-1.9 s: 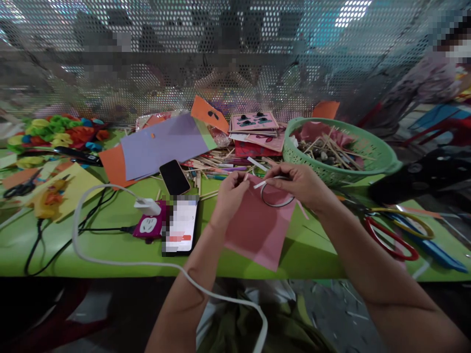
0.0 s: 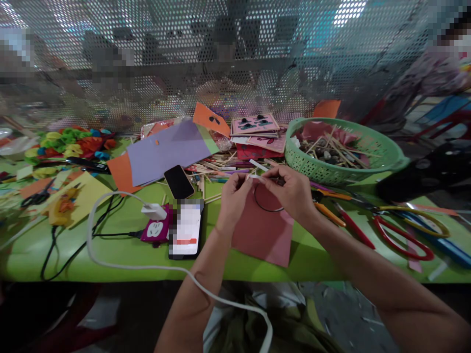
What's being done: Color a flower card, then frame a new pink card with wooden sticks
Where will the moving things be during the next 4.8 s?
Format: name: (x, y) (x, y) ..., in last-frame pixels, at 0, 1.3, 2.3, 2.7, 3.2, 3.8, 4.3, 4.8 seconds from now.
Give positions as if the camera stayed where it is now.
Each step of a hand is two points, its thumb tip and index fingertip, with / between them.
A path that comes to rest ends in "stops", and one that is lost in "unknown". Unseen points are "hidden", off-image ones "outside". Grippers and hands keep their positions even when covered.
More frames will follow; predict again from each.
pink card sheet: (263, 226) (262, 227) (260, 223) (260, 222) (259, 223) (258, 221) stops
thin roll of white tape: (270, 195) (275, 199) (287, 196) (288, 198) (291, 197) (293, 194) (289, 196) (293, 195)
right hand: (260, 177)/(262, 181) (257, 186)/(259, 184) (269, 195)/(272, 195) (272, 196)/(278, 201) (278, 196)/(282, 201) (279, 196)/(281, 197) (274, 199)/(279, 200) (277, 194)/(281, 190)

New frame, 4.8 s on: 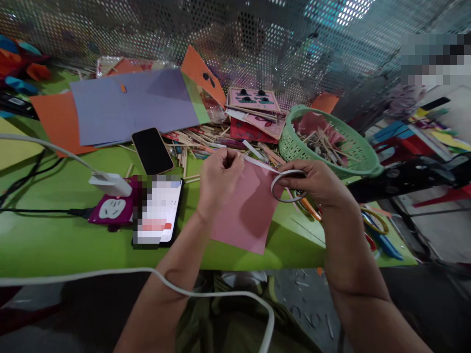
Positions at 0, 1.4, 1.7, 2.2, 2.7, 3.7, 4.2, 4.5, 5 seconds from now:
pink card sheet: (245, 209) (245, 208) (245, 207) (243, 211) (243, 209) (242, 204) (247, 202) (250, 203) (254, 202)
thin roll of white tape: (288, 186) (289, 191) (289, 189) (292, 186) (289, 188) (290, 187) (301, 184) (302, 180) (305, 178)
left hand: (239, 159)/(239, 167) (238, 161)/(238, 168) (239, 160)/(238, 167) (250, 162)/(234, 173) (245, 164)/(227, 174) (243, 161)/(222, 173) (249, 155)/(228, 172) (252, 155)/(236, 168) (251, 152)/(233, 166)
right hand: (273, 183)/(275, 179) (275, 190)/(275, 191) (273, 189)/(273, 185) (273, 183)/(275, 183) (272, 186)/(273, 188) (277, 189)/(278, 191) (285, 170)/(278, 174) (286, 171)/(284, 177) (288, 165)/(289, 173)

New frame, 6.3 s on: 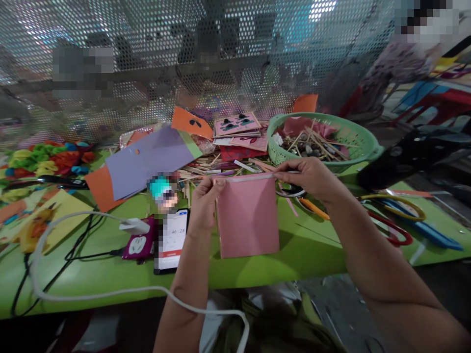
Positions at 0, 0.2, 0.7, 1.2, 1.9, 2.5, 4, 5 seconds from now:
pink card sheet: (248, 217) (253, 218) (265, 216) (267, 220) (266, 233) (276, 239) (269, 246) (266, 242)
thin roll of white tape: (291, 184) (293, 184) (304, 183) (299, 183) (287, 188) (285, 185) (289, 192) (283, 187)
left hand: (230, 180)/(223, 185) (229, 184)/(225, 178) (251, 181)/(248, 189) (257, 183)/(255, 191) (262, 187)/(262, 191) (273, 186)/(261, 195) (263, 188)/(252, 191) (265, 189)/(256, 194)
right hand: (269, 176)/(271, 179) (270, 175)/(275, 179) (281, 171)/(284, 178) (276, 174)/(280, 179) (270, 185)/(273, 190) (272, 184)/(267, 179) (276, 189)/(273, 190) (276, 187)/(271, 185)

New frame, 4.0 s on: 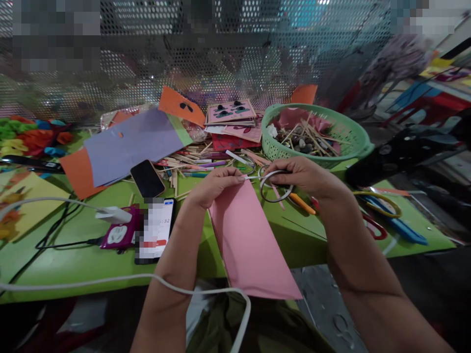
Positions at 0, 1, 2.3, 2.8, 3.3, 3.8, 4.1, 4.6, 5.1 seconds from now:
pink card sheet: (252, 239) (249, 235) (261, 226) (265, 228) (264, 228) (261, 227) (261, 224) (260, 224) (260, 229)
thin roll of white tape: (276, 186) (271, 181) (258, 169) (261, 172) (258, 170) (258, 170) (258, 167) (261, 168) (260, 172)
large scissors with red and yellow handles: (372, 210) (372, 210) (372, 210) (372, 210) (372, 210) (372, 210) (372, 210) (357, 202) (356, 206)
orange-handled pliers: (301, 200) (301, 200) (301, 200) (297, 191) (309, 187) (299, 188) (290, 195) stops
right hand: (263, 183)/(261, 183) (264, 180)/(260, 179) (309, 190)/(304, 187) (293, 202)/(295, 194) (306, 196)/(306, 191) (297, 196)/(297, 186) (305, 191)/(304, 185) (351, 212)/(351, 205) (352, 210)/(357, 196)

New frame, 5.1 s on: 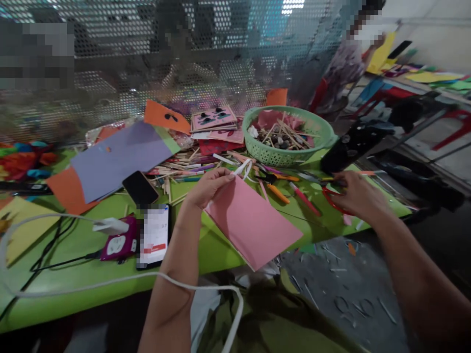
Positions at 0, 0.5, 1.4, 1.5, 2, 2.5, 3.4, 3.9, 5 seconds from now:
pink card sheet: (251, 221) (253, 222) (257, 219) (258, 218) (256, 220) (218, 192) (243, 216) (241, 212) (249, 218)
thin roll of white tape: (244, 170) (244, 168) (244, 165) (244, 164) (243, 164) (193, 150) (226, 171) (233, 168) hidden
large scissors with red and yellow handles: (330, 190) (293, 201) (270, 196) (270, 196) (269, 195) (260, 171) (219, 160) stops
left hand: (238, 177)/(229, 181) (241, 178)/(232, 182) (242, 176)/(231, 183) (241, 176)/(231, 183) (243, 177)/(232, 182) (192, 162)/(189, 166) (221, 178)/(215, 183) (220, 175)/(214, 180) (234, 183)/(227, 190)
right hand: (330, 195)/(332, 182) (292, 204)/(279, 187) (271, 203)/(264, 187) (271, 202)/(263, 187) (269, 202)/(265, 191) (260, 179)/(257, 163) (232, 147)/(222, 143) (236, 170)/(237, 170) (231, 180)/(240, 181)

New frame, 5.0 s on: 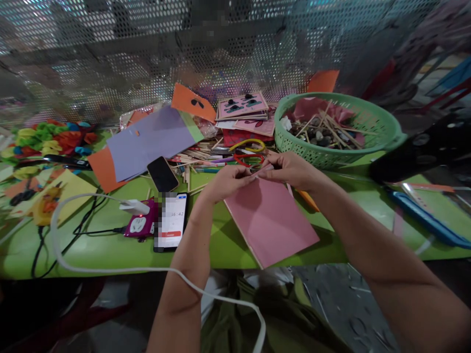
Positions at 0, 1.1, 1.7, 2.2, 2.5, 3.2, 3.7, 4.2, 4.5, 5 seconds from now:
pink card sheet: (269, 220) (246, 149) (237, 154) (238, 155) (238, 155) stops
left hand: (257, 179)/(248, 185) (274, 164)/(265, 175) (266, 164)/(261, 172) (269, 166)/(265, 174) (269, 167)/(265, 174) (270, 169)/(263, 174) (268, 169)/(260, 174) (267, 171)/(263, 171) stops
right hand: (254, 175)/(264, 177) (263, 156)/(275, 157) (268, 163)/(270, 167) (269, 168)/(268, 172) (271, 167)/(269, 173) (270, 169)/(269, 172) (265, 168)/(267, 167) stops

